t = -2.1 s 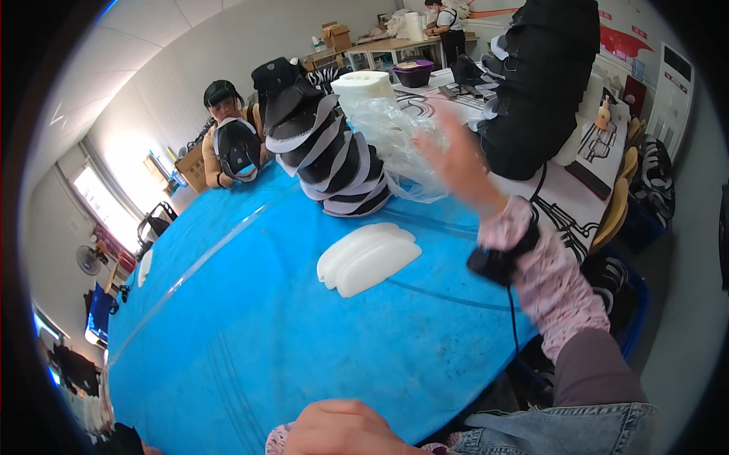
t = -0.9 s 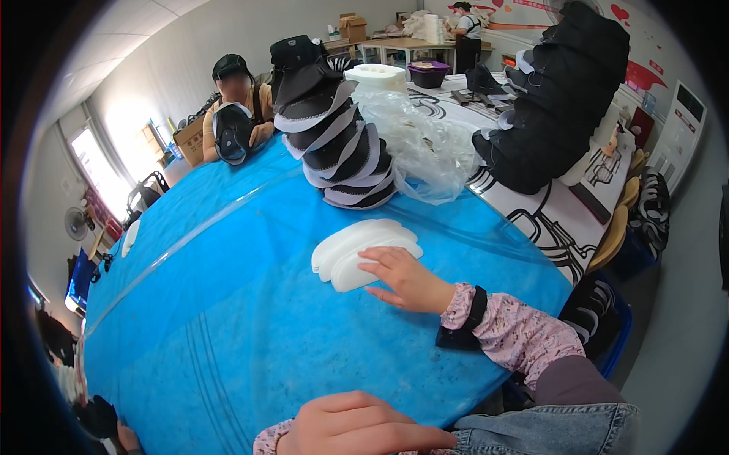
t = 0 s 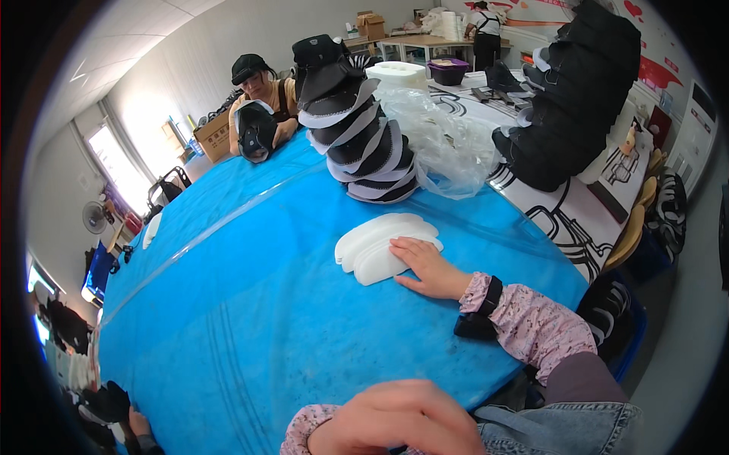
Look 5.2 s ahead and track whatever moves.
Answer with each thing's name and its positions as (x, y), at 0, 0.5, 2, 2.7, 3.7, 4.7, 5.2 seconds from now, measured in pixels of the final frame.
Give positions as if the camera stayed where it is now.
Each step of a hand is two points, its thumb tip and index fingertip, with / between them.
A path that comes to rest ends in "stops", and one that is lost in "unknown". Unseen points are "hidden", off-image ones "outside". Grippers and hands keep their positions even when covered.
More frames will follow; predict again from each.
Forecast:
white oblong plastic cap insert: (388, 262) (388, 262) (385, 243) (391, 213) (399, 230) (396, 232) (390, 237)
left hand: outside/(461, 454) outside (351, 317)/(356, 301) (352, 318)/(359, 304) (353, 320)/(362, 309) stops
right hand: (399, 277)/(393, 247) (400, 269)/(393, 241) (410, 256)/(413, 243) (418, 236)/(422, 238) (410, 255)/(423, 255) (409, 263)/(420, 255) (408, 265)/(418, 254)

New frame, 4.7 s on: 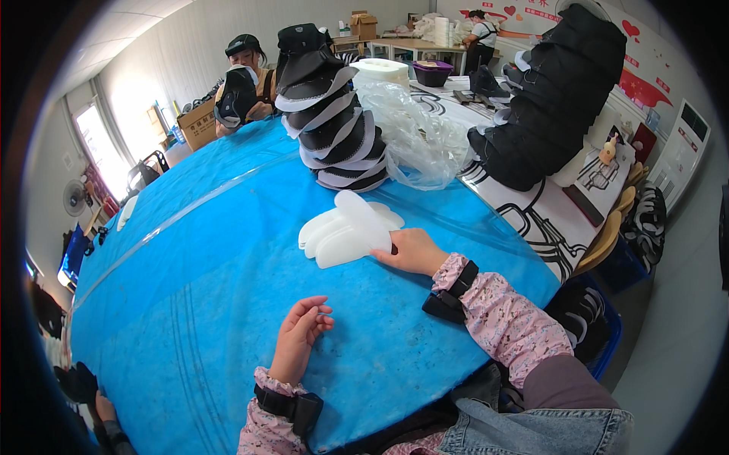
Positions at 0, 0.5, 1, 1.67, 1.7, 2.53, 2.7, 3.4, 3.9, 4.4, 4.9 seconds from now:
white oblong plastic cap insert: (364, 221) (358, 225) (344, 228) (350, 236) stops
left hand: (314, 305)/(325, 297) (314, 305)/(325, 296) (315, 306)/(325, 298) outside/(454, 449) outside/(461, 453) (420, 368)/(435, 360) (220, 275)/(230, 245) (327, 300)/(343, 300) (318, 293)/(334, 291) (324, 294)/(341, 292) (324, 293)/(341, 292)
right hand: (376, 252)/(387, 245) (375, 254)/(385, 244) (376, 243)/(389, 240) (382, 232)/(392, 226) (383, 232)/(394, 225) (384, 239)/(390, 233) (391, 226)/(395, 219) (410, 203)/(389, 221) (402, 204)/(386, 219) (410, 197)/(397, 204) (461, 119)/(497, 109)

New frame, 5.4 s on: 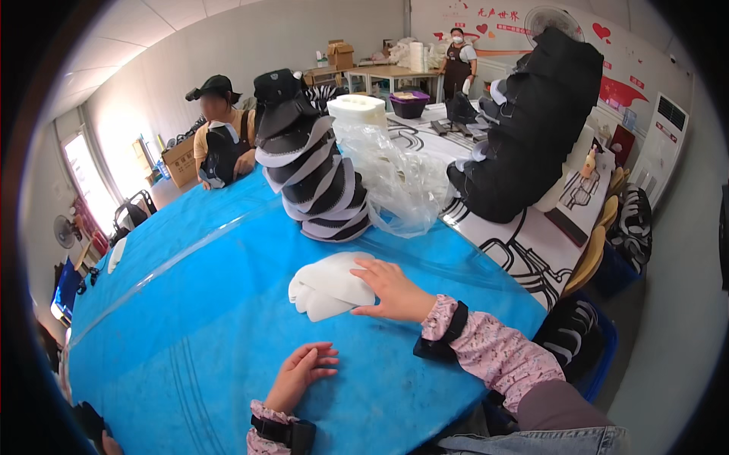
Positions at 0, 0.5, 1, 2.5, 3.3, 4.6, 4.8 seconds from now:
left hand: (314, 348)/(328, 344) (310, 347)/(325, 343) (82, 332)/(92, 261) (297, 349)/(301, 335) (292, 345)/(300, 335) (317, 363)/(336, 356) (324, 345)/(345, 342)
right hand: (357, 308)/(355, 270) (360, 309)/(357, 269) (507, 359)/(455, 198) (413, 214)/(445, 160) (386, 272)/(360, 255) (291, 378)/(261, 339) (278, 314)/(258, 270)

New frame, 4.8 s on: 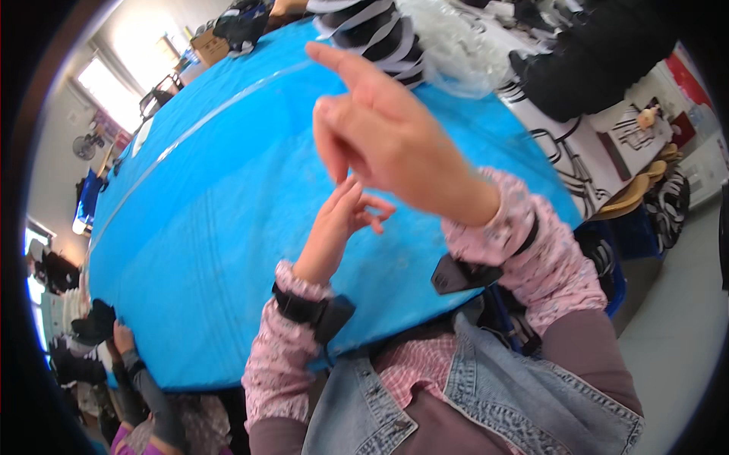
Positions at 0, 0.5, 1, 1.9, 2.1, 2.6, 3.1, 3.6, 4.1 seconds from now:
left hand: (355, 187)/(377, 189) (366, 201)/(374, 214) (418, 359)/(455, 283) (386, 397)/(410, 391) (393, 402)/(422, 390) (411, 368)/(418, 355) (413, 306)/(444, 290) outside/(480, 448) (553, 448)/(612, 410)
right hand: (321, 112)/(301, 78) (376, 161)/(379, 131) (381, 157)/(385, 133) (514, 92)/(481, 71) (508, 97)/(473, 77) (389, 144)/(381, 137) stops

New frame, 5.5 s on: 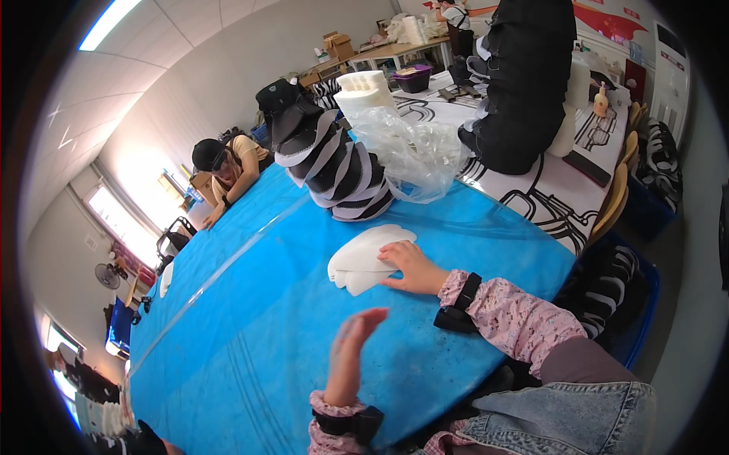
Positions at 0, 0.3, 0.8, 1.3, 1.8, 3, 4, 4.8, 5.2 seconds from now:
white oblong plastic cap insert: (366, 258) (366, 256) (369, 257) (370, 260) (370, 257) (353, 315) (359, 313) (351, 312) (352, 319)
left hand: (361, 318)/(382, 311) (323, 325)/(326, 316) (327, 326)/(333, 317) (331, 325)/(336, 315) (331, 323)/(331, 310) (322, 326)/(319, 312) (353, 329)/(335, 313) (348, 325)/(327, 310) (335, 320)/(325, 307)
right hand: (386, 278)/(383, 256) (390, 277)/(386, 249) (392, 268)/(391, 244) (398, 260)/(394, 238) (398, 262)/(394, 237) (377, 304)/(382, 296) (381, 284)/(386, 283) (359, 177)/(353, 160) (365, 315)/(363, 292)

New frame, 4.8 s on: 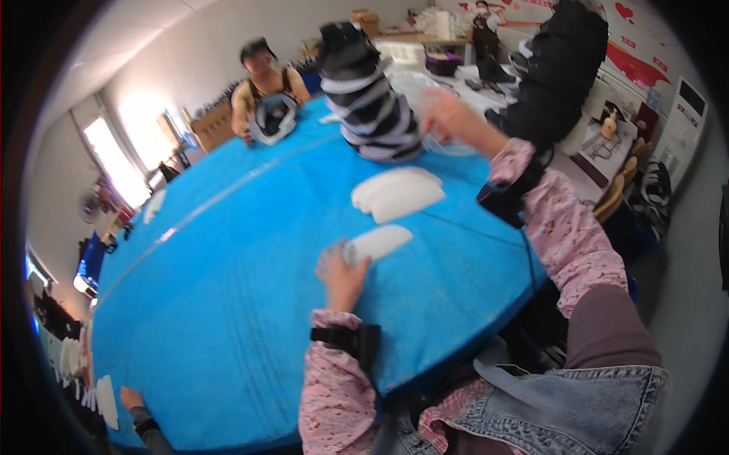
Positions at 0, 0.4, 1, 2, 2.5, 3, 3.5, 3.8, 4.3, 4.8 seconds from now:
white oblong plastic cap insert: (377, 243) (382, 247) (380, 243) (383, 250) (384, 252) (383, 251) (395, 246) (396, 243) (403, 231) (399, 231)
left hand: (370, 257)/(352, 237) (366, 244)/(358, 228) (368, 243)/(364, 228) (382, 267)/(359, 240) unknown
right hand: (429, 108)/(421, 96) (395, 245)/(395, 224) (393, 245)/(390, 223) (392, 248)/(390, 233) (394, 248)/(390, 234) (395, 248)/(391, 232) (400, 251)/(398, 228) (401, 230)/(402, 225) (412, 207)/(406, 214) (403, 231)/(394, 230)

